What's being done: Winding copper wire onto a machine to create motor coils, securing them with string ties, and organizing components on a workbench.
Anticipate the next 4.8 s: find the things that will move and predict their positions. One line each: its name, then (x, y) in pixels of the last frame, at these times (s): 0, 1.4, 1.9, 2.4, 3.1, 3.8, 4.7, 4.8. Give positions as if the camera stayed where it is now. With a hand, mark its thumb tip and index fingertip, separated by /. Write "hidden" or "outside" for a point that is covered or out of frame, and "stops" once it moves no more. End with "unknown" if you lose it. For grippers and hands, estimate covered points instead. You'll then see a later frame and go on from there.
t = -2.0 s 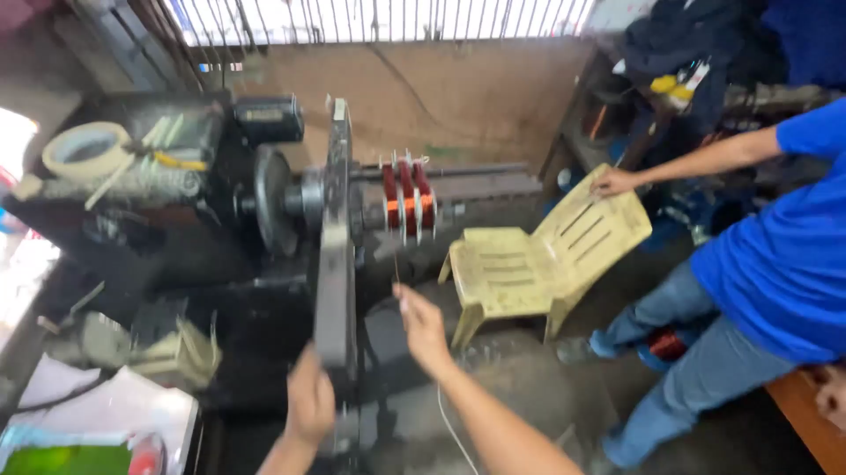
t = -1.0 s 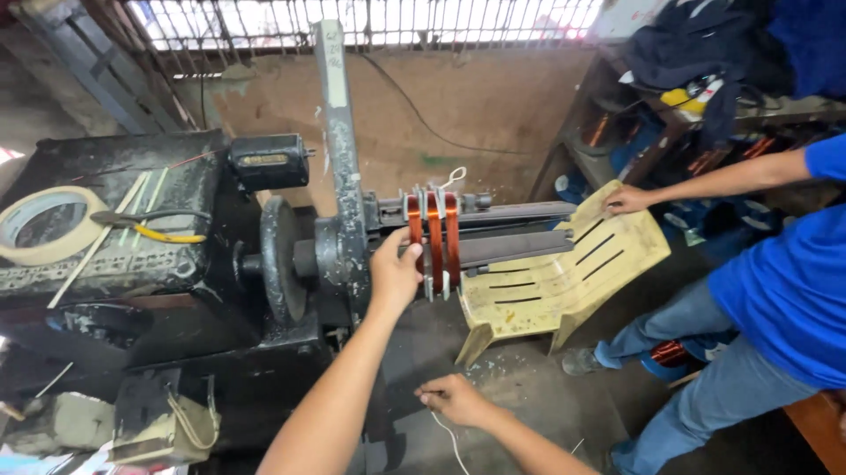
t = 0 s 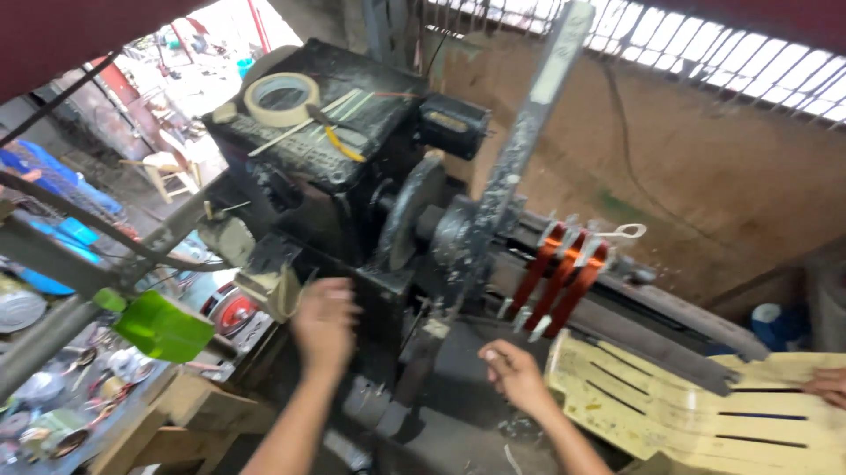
left hand: (343, 298)/(341, 288) (186, 323)/(186, 323) (183, 327)/(188, 326) (172, 287)/(175, 296) (342, 323)/(353, 334) (166, 318)/(172, 320) (182, 204)/(193, 198) (175, 131)/(187, 126)

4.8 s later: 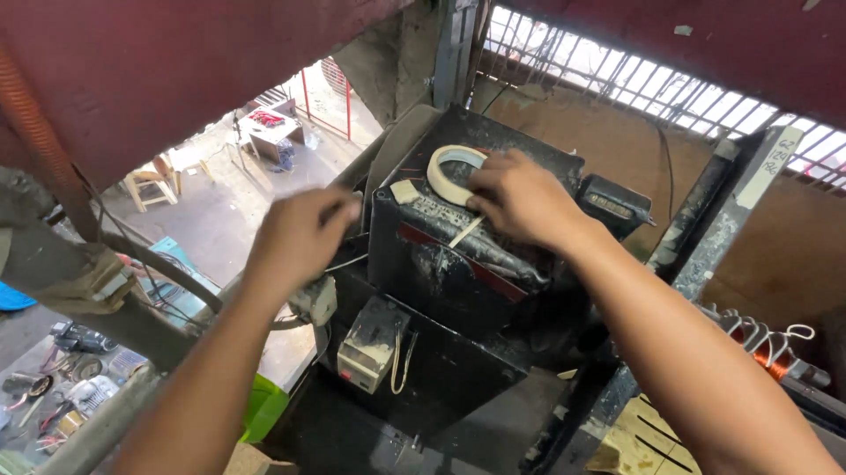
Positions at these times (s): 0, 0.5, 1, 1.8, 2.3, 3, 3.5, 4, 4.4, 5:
masking tape roll: (459, 174) (523, 131) (479, 188) (480, 188) (464, 190) (464, 190) hidden hidden hidden hidden
short copper wire piece: hidden hidden hidden (522, 120) (589, 177) hidden hidden hidden hidden hidden
left hand: (355, 217)/(357, 208) (417, 135)/(417, 130) (467, 219)/(457, 208) (466, 177)/(475, 154) (588, 171)/(594, 165) (281, 450)/(283, 437) outside outside outside outside
right hand: (473, 201)/(475, 192) (536, 163)/(537, 152) (554, 155)/(549, 144) (542, 134)/(532, 126) (588, 188)/(579, 194) (513, 329)/(504, 316) outside outside outside outside

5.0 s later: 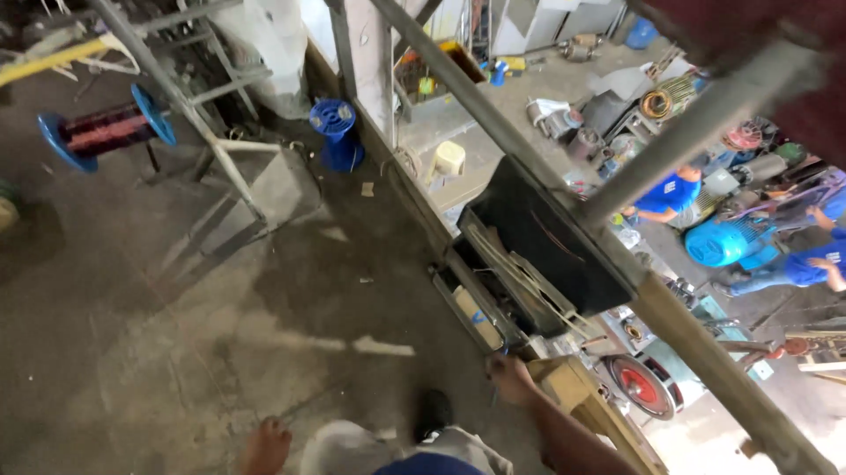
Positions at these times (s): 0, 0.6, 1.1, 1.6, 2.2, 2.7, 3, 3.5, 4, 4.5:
long thin copper wire: hidden hidden hidden hidden (374, 248) (380, 191) (391, 98) (613, 353) outside outside
left hand: (289, 433)/(284, 424) (266, 269)/(268, 268) (315, 255)/(319, 256) (303, 251)/(304, 257) (324, 229)/(324, 229) (364, 119)/(366, 119) (413, 54)/(407, 69) (708, 298)/(724, 285) outside unknown
right hand: (490, 369)/(488, 371) (406, 257)/(412, 253) (397, 248)/(402, 242) (393, 256)/(388, 250) (375, 250)/(375, 242) (371, 152)/(368, 148) (403, 117)/(396, 123) (538, 402)/(540, 387) outside outside

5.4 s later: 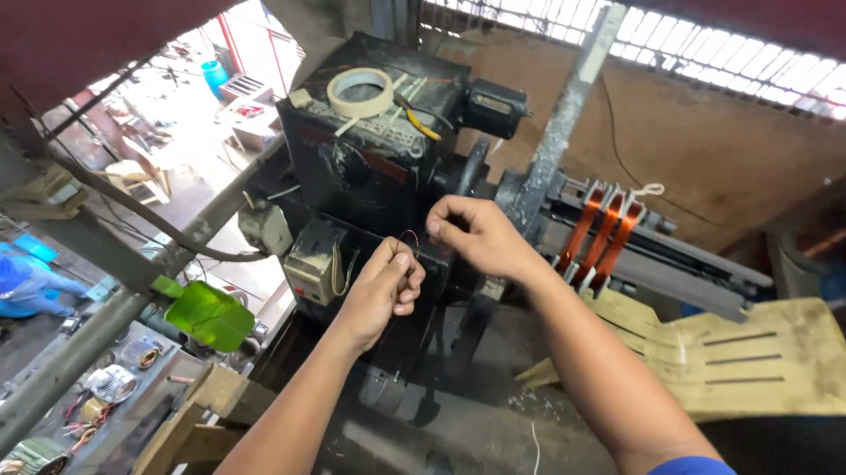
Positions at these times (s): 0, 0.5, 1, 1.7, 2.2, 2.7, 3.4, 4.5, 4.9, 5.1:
yellow-handled cutting pliers: (418, 119) (418, 119) (418, 119) (418, 119) (446, 123) (415, 243) (393, 252) (395, 238) (424, 227) (426, 230)
long thin copper wire: (411, 239) (380, 225) (374, 220) (380, 224) (365, 213) (391, 211) (376, 229) (370, 263) (383, 273) (383, 266)
left hand: (405, 253)/(413, 261) (375, 221)/(393, 230) (367, 242)/(388, 248) (374, 235)/(388, 238) (353, 230)/(370, 223) (378, 233)/(384, 225) (363, 246)/(348, 242) (363, 276)/(359, 267) (365, 305)/(375, 301) (366, 300)/(377, 296)
right hand: (425, 231)/(423, 233) (382, 219)/(381, 210) (386, 202)/(380, 208) (410, 141)/(415, 132) (460, 128)/(452, 142) (412, 250)/(406, 263) (384, 272)/(400, 263) (378, 247)/(376, 250) (401, 234)/(398, 238) (402, 233)/(401, 232)

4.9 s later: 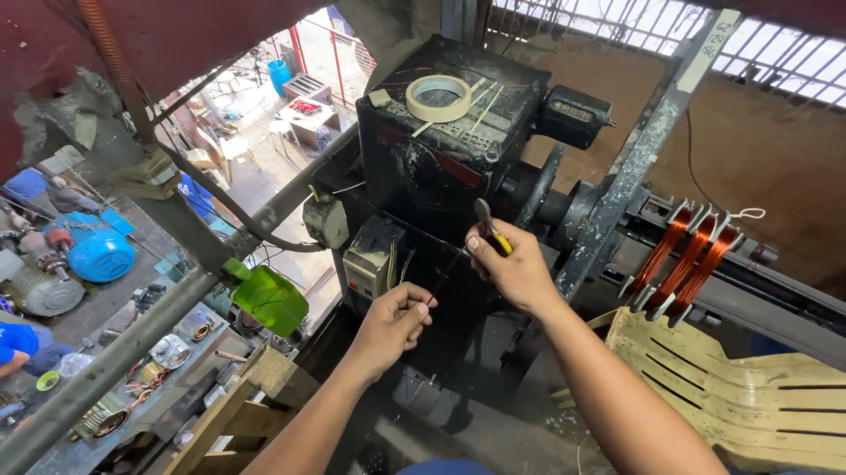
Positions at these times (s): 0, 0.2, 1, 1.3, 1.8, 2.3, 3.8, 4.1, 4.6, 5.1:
yellow-handled cutting pliers: (494, 232) (499, 236) (517, 223) (526, 220) (525, 261) (499, 266) (494, 71) (526, 69) (567, 99) (551, 122)
long thin copper wire: (447, 276) (448, 269) (461, 265) (479, 271) (453, 266) (458, 250) (421, 201) (442, 198) (490, 191) (505, 198)
left hand: (425, 306)/(434, 303) (427, 301)/(438, 298) (439, 286)/(452, 282) (457, 297)/(474, 272) (444, 280)/(468, 244) (450, 257)/(477, 221) (455, 154)/(467, 129) (464, 124)/(467, 125) (496, 137)/(512, 95) (506, 158)/(492, 129)
right hand: (470, 237)/(466, 241) (472, 236)/(471, 236) (489, 238)/(488, 237) (491, 239)/(491, 235) (508, 270)/(521, 268) (490, 277)/(503, 290) (477, 87)/(486, 101) (501, 82)/(507, 99) (515, 126)/(519, 133) (515, 159)/(514, 155)

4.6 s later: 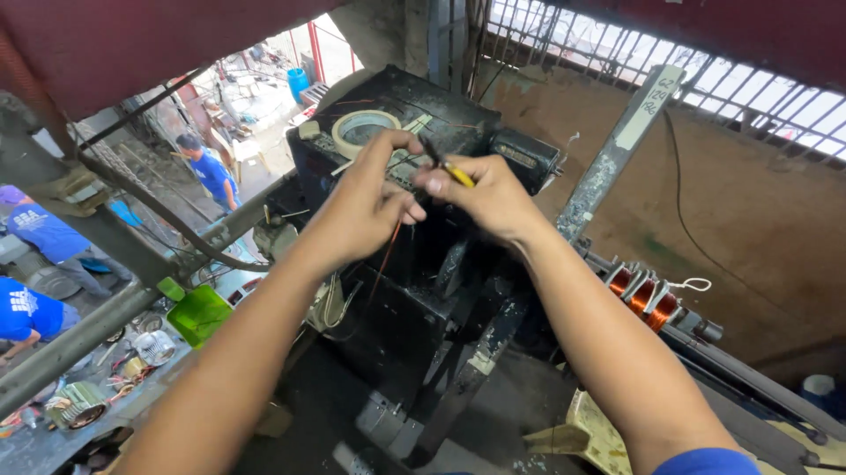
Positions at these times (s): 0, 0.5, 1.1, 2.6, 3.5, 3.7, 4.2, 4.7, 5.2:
yellow-handled cutting pliers: (448, 166) (438, 188) (454, 182) (460, 241) (510, 230) (530, 219) (428, 253) (441, 260) (450, 284)
long thin copper wire: (389, 251) (409, 259) (433, 245) (423, 249) (359, 205) (408, 164) (381, 256) (396, 275) (407, 283)
left hand: (400, 193)/(416, 150) (413, 215)/(394, 183) (422, 272)/(444, 253) (417, 227)/(465, 202) (395, 182)/(416, 160) (396, 181)/(417, 148) (382, 185)/(382, 147) (399, 216)/(423, 203) (387, 207)/(414, 202)
right hand: (418, 183)/(427, 189) (422, 217)/(424, 211) (445, 200)/(444, 210) (465, 252)/(480, 267) (498, 233)/(506, 259) (514, 219)/(511, 244) (411, 260)/(393, 269) (425, 265)/(411, 283) (433, 294)/(418, 313)

